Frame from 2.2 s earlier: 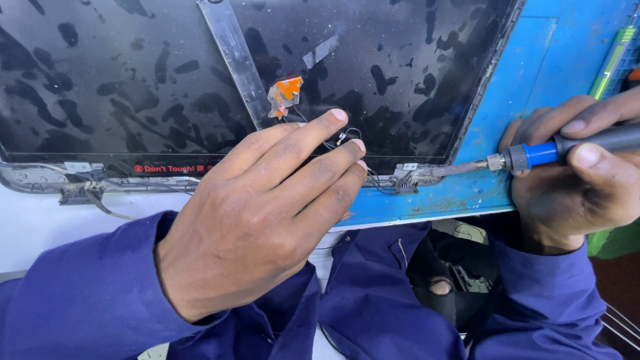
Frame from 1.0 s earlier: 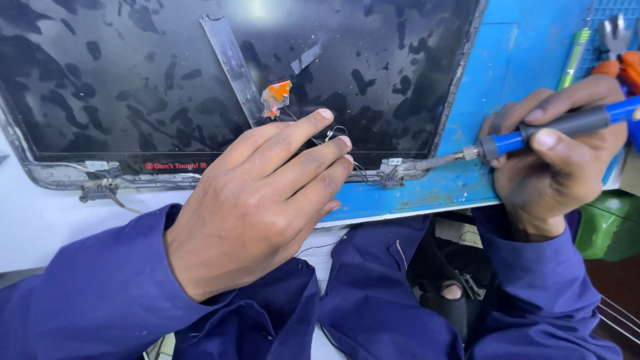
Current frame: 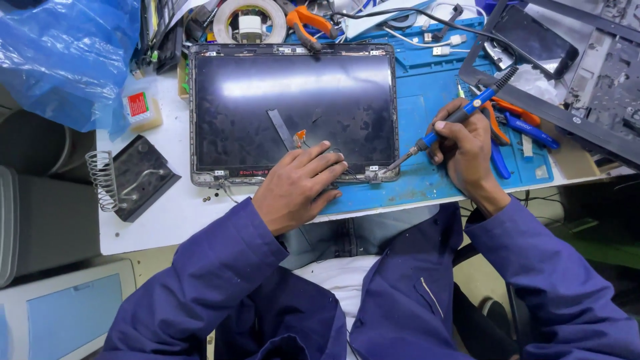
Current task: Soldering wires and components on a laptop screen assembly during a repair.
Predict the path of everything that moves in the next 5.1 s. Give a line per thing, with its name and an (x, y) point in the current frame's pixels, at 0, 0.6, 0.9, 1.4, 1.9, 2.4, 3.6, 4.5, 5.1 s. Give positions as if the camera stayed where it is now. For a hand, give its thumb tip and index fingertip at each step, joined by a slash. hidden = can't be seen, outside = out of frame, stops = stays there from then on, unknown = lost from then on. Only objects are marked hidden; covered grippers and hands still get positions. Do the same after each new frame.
blue soldering iron: (455, 117) (452, 121) (452, 122) (451, 122) (452, 122) (451, 122) (471, 115) (461, 125) (477, 115)
L-shaped black plastic piece: (287, 140) (287, 140) (287, 140) (287, 140) (287, 140) (287, 140) (305, 171) (269, 131) (327, 125)
left hand: (340, 193)/(345, 166) (340, 190)/(346, 166) (342, 191)/(347, 165) (341, 191)/(348, 165) (341, 190)/(348, 165) (339, 190)/(346, 165) (290, 154)/(305, 151) (290, 156)/(284, 138) (354, 147)/(346, 125)
right hand: (439, 123)/(438, 122) (439, 124)/(437, 123) (440, 124)/(438, 122) (439, 124)/(438, 123) (439, 124)/(438, 123) (438, 125)/(440, 125) (457, 119)/(460, 118) (450, 128)/(445, 127) (467, 117)/(466, 121)

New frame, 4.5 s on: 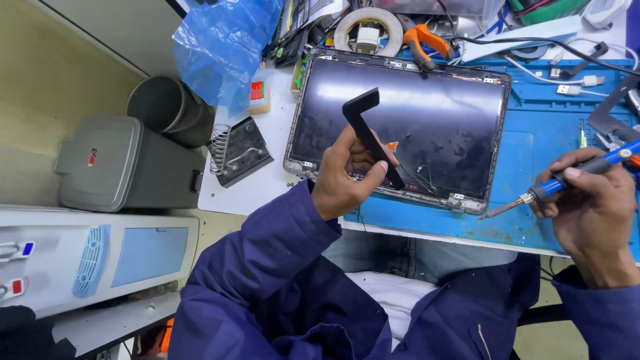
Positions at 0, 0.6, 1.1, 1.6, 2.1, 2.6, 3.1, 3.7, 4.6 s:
blue soldering iron: (580, 172) (604, 166) (599, 163) (601, 164) (587, 166) (576, 169) (573, 172) (574, 174) (581, 174)
L-shaped black plastic piece: (366, 135) (422, 141) (421, 147) (422, 156) (419, 173) (415, 192) stops
left hand: (386, 163)/(385, 145) (451, 168)/(448, 145) (446, 179)/(445, 156) (449, 181)/(449, 165) (451, 193)/(448, 180) (447, 203)/(444, 197) (443, 201)/(441, 199) (443, 201)/(441, 199) (450, 205)/(444, 201)
right hand: (564, 172)/(557, 171) (589, 166)/(586, 169) (584, 161)/(582, 167) (581, 159)/(582, 165) (567, 161)/(567, 169) (559, 163)/(558, 171) (555, 163)/(554, 172) (553, 166)/(559, 175) (560, 166)/(567, 178)

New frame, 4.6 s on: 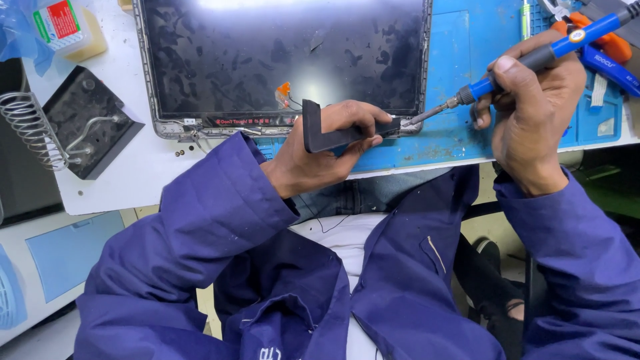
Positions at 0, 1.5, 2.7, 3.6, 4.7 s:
blue soldering iron: (524, 66) (525, 74) (520, 85) (521, 88) (519, 91)
left hand: (378, 140)/(369, 139) (378, 144)/(370, 143) (376, 139)/(371, 138) (371, 132)/(370, 133) (376, 135)/(380, 124)
right hand: (500, 60)/(508, 74) (497, 64)/(507, 72) (489, 73)/(501, 82) (488, 75)/(498, 84) (486, 83)/(496, 86)

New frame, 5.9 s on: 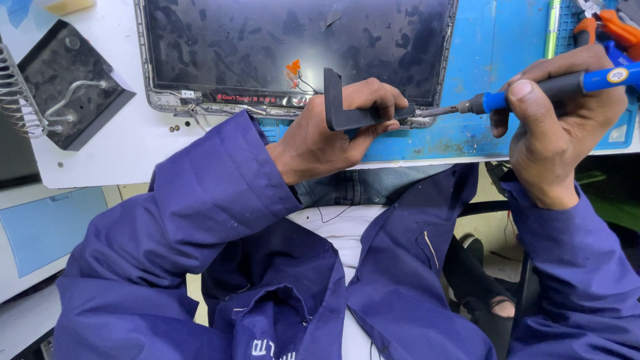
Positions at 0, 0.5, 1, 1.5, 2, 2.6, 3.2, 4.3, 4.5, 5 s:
left hand: (392, 123)/(399, 111) (392, 123)/(399, 111) (393, 123)/(401, 109) (391, 123)/(393, 113) (388, 121)/(385, 117) (388, 121)/(391, 111) (391, 123)/(383, 117) (391, 119)/(387, 115) stops
right hand: (514, 78)/(525, 81) (511, 78)/(523, 83) (510, 79)/(520, 84) (513, 77)/(520, 84) (519, 79)/(529, 81) (511, 83)/(523, 83) (506, 86)/(518, 85) (507, 92)/(527, 86) (516, 91)/(532, 85) (506, 87)/(522, 82)

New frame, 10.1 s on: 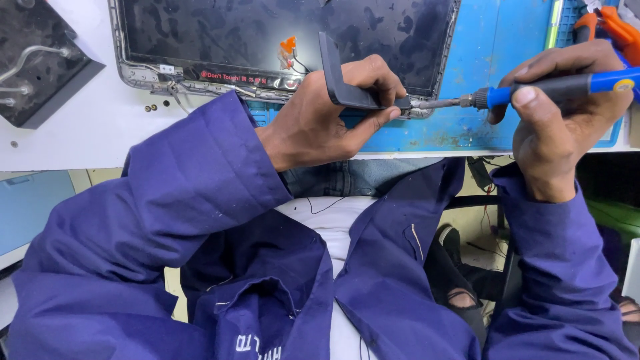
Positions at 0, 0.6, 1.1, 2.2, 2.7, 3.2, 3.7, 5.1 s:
blue soldering iron: (552, 89) (552, 88) (554, 85) (554, 70) (550, 64) (550, 63) (553, 68) (559, 64)
L-shaped black plastic piece: (350, 96) (351, 103) (342, 97) (340, 95) (344, 96) (345, 96) (345, 96) (361, 106)
left hand: (396, 108)/(399, 103) (396, 112)/(399, 106) (396, 103)/(401, 94) (393, 101)/(390, 95) (390, 102)/(390, 99) (388, 103)/(383, 102) (389, 100)/(382, 102) (392, 118)/(390, 114)
right hand: (519, 82)/(534, 72) (518, 83)/(532, 73) (524, 77)/(538, 68) (522, 67)/(530, 62) (516, 55)/(527, 58) (520, 45)/(531, 65) (520, 52)/(529, 64) (529, 48)/(542, 53)

